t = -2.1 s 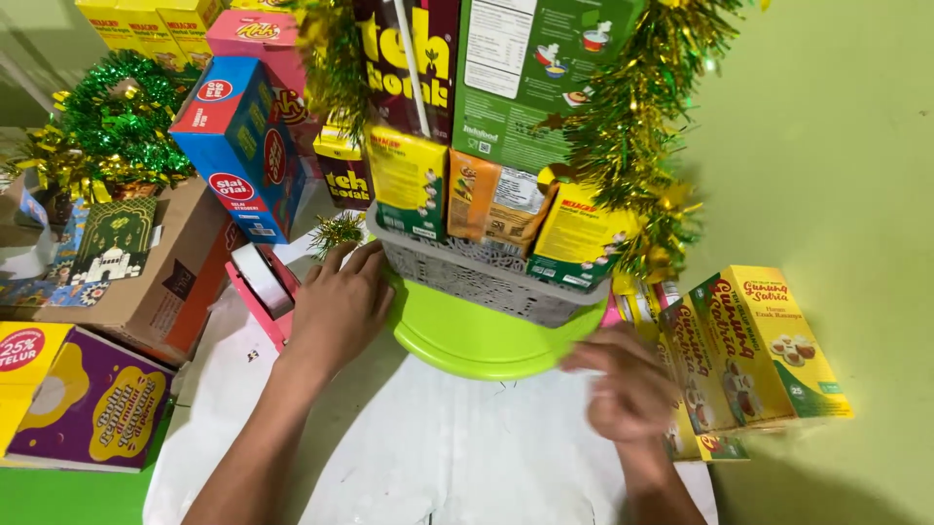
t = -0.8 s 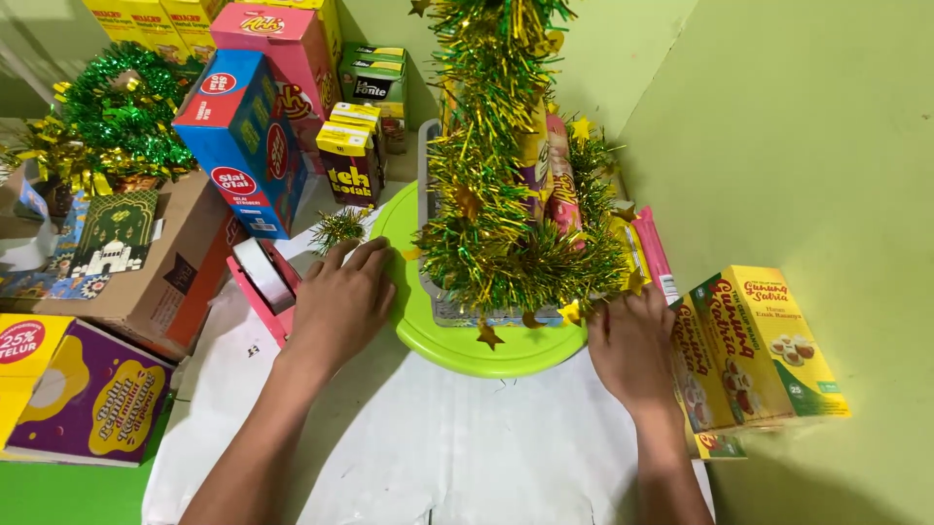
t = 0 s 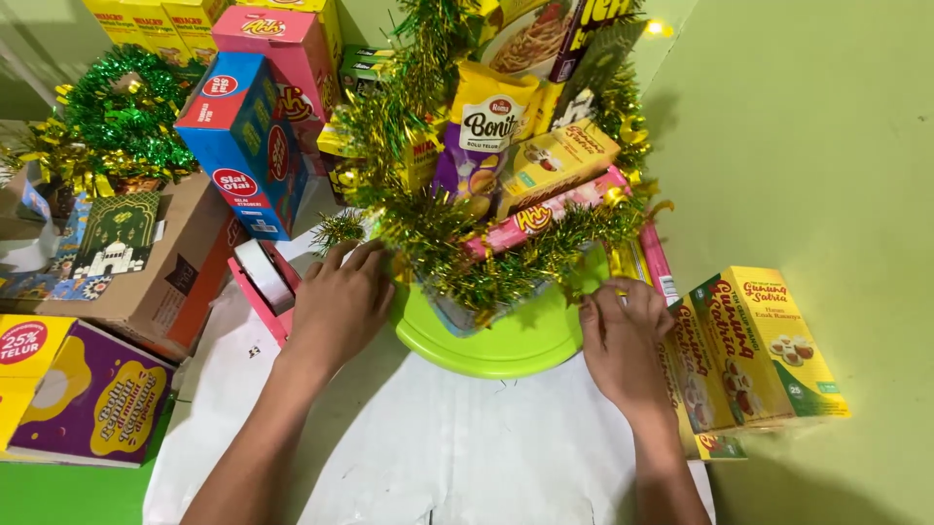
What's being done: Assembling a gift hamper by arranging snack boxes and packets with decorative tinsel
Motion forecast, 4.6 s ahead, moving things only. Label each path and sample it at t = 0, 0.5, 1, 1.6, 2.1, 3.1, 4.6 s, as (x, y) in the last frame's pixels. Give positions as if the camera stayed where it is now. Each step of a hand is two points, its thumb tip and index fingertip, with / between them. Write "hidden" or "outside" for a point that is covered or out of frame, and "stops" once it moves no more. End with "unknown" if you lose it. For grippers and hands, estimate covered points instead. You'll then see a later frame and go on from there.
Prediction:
left hand: (388, 283)/(384, 259) (389, 284)/(381, 259) (390, 276)/(377, 264) (393, 270)/(381, 272) (392, 271)/(381, 277) (376, 273)/(382, 271) (421, 317)/(413, 301)
right hand: (585, 301)/(589, 313) (587, 301)/(588, 297) (586, 301)/(596, 298) (591, 304)/(591, 286) (588, 297)/(595, 302) (587, 296)/(593, 305) (613, 305)/(617, 281)

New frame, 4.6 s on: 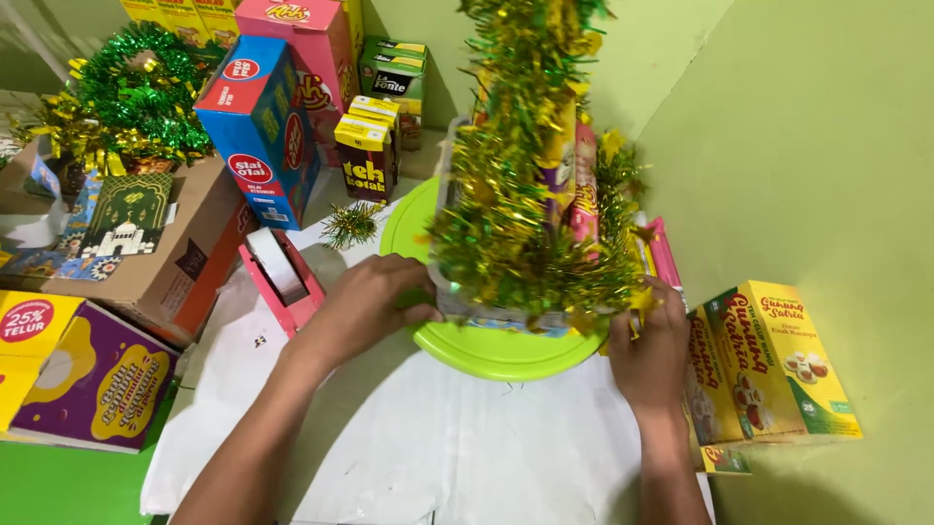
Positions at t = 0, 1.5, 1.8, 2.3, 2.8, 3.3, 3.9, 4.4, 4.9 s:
grey basket hamper with snacks and tinsel: (528, 182) (538, 164) (539, 167) (541, 164) (538, 166) (541, 164) (536, 164) (537, 161) (546, 158)
left hand: (433, 317)/(426, 301) (472, 292)/(415, 227) (466, 291)/(422, 251) (479, 282)/(429, 231) (469, 287)/(423, 245) (472, 283)/(429, 229) (466, 282)/(424, 232) (477, 282)/(417, 228) (422, 270)/(386, 200)
right hand: (624, 313)/(629, 290) (586, 333)/(589, 310) (579, 335)/(595, 303) (590, 330)/(598, 321) (573, 331)/(586, 313) (582, 334)/(595, 301) (551, 333)/(593, 305) (555, 324)/(599, 300) (646, 283)/(634, 254)

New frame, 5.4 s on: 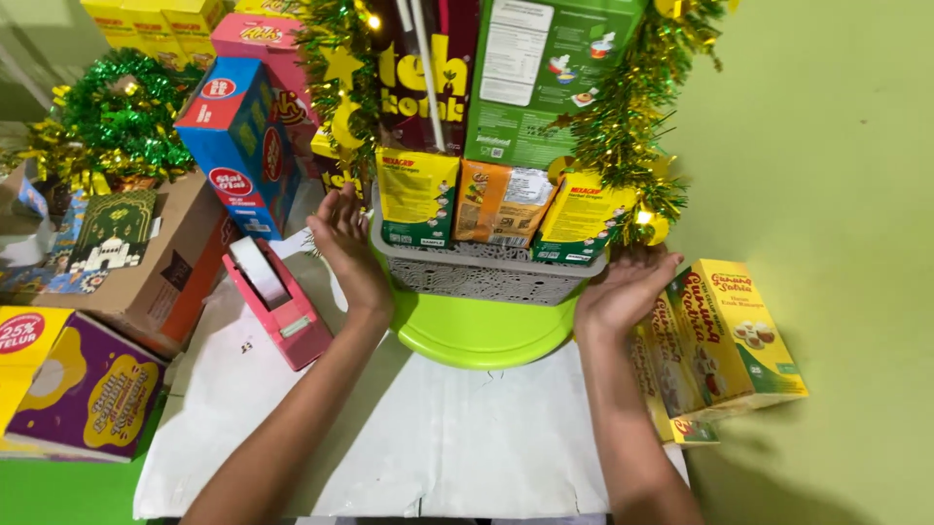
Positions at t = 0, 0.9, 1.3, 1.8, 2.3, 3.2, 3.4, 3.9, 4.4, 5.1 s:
grey basket hamper with snacks and tinsel: (501, 155) (507, 155) (505, 153) (507, 151) (507, 152) (527, 181) (529, 180) (524, 175) (526, 178) (522, 182)
left hand: (305, 223)/(334, 189) (343, 200)/(374, 167) (328, 208)/(371, 176) (319, 223)/(378, 199) (345, 278)/(394, 251) (486, 359)/(497, 331) (485, 359)/(497, 333) (481, 359)/(490, 329) stops
right hand: (687, 251)/(661, 234) (661, 239)/(646, 232) (675, 241)/(655, 226) (681, 252)/(663, 243) (628, 302)/(633, 285) (541, 330)/(543, 321) (542, 326)/(543, 322) (538, 329)/(545, 323) (539, 324)/(546, 322) (535, 328)/(544, 330)

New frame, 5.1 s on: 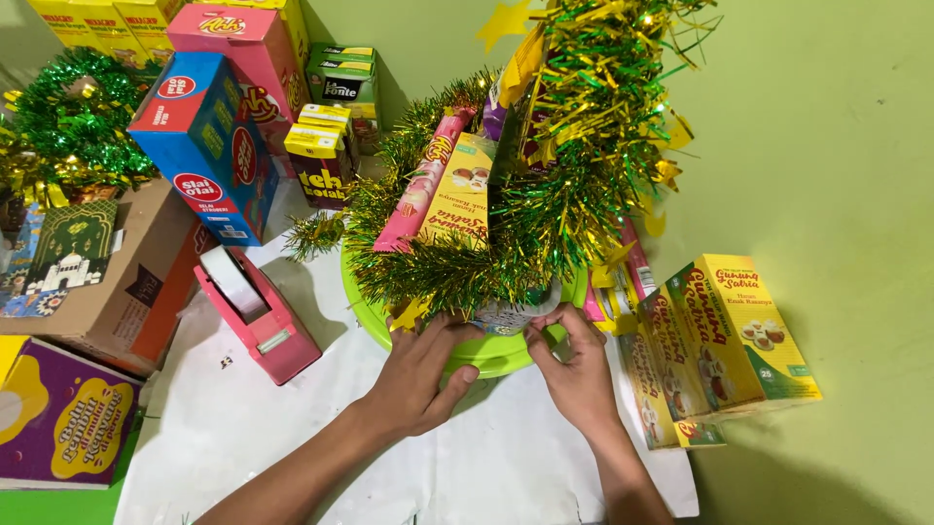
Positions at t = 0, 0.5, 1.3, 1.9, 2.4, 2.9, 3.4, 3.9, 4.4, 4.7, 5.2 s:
grey basket hamper with snacks and tinsel: (508, 178) (508, 176) (508, 177) (502, 179) (488, 163) stops
left hand: (471, 370)/(479, 335) (472, 370)/(478, 335) (485, 351)/(480, 331) (481, 355)/(468, 323) (451, 339)/(410, 303) (444, 336)/(408, 297) (450, 335)/(411, 302) (448, 343)/(406, 308) (446, 336)/(403, 295) (453, 337)/(412, 302) (456, 343)/(415, 308)
right hand: (529, 330)/(538, 332) (532, 343)/(532, 343) (532, 336)/(532, 336) (522, 330)/(535, 328) (490, 324)/(500, 326) (499, 300)/(499, 278) (505, 308)/(499, 273) stops

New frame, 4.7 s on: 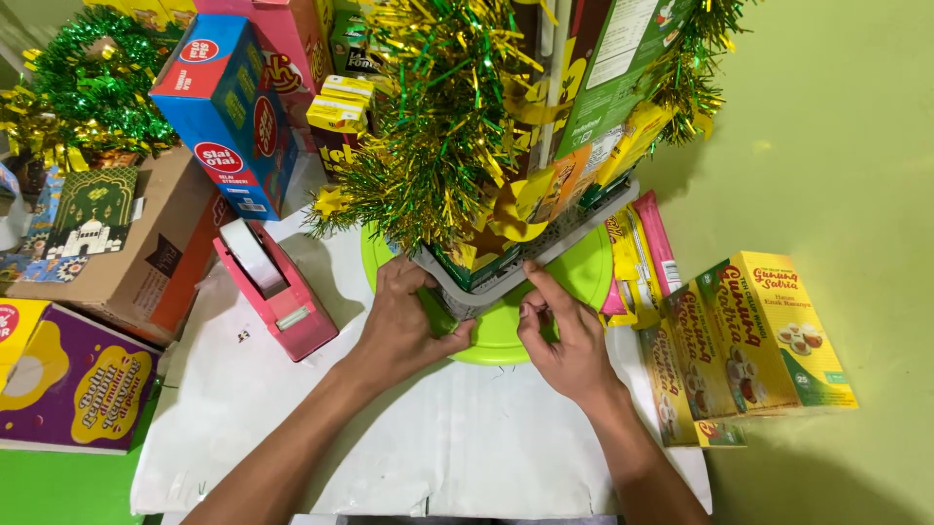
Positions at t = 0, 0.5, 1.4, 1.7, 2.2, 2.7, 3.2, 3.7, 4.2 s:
left hand: (469, 325)/(430, 288) (473, 332)/(433, 295) (469, 326)/(430, 291) (465, 318)/(431, 290) (438, 307)/(399, 264) (413, 286)/(381, 246) (455, 311)/(476, 287) (458, 291)/(464, 242) (446, 285)/(458, 236)
right hand: (528, 303)/(527, 264) (529, 305)/(526, 265) (522, 306)/(522, 264) (522, 308)/(520, 266) (628, 271)/(615, 263) (605, 294)/(627, 281) (533, 304)/(543, 257) (461, 348)/(454, 309) (457, 361)/(443, 331)

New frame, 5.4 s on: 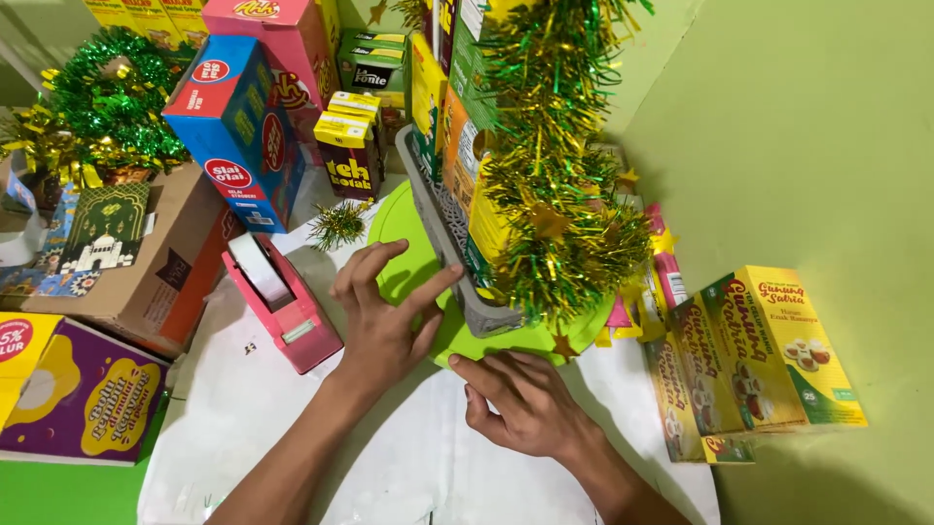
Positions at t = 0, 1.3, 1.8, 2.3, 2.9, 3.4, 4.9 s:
grey basket hamper with snacks and tinsel: (518, 175) (500, 170) (506, 169) (511, 168) (526, 163) (531, 166) (559, 180)
left hand: (432, 300)/(455, 271) (391, 279)/(378, 251) (441, 318)/(444, 293) (410, 295)/(412, 277) (447, 330)/(464, 312) (433, 309)/(444, 301) (470, 385)/(452, 375)
right hand: (474, 380)/(456, 357) (479, 375)/(463, 356) (530, 348)/(531, 349) (564, 317)/(565, 290) (519, 330)/(520, 288) (517, 332)/(509, 317) (500, 377)/(490, 366)

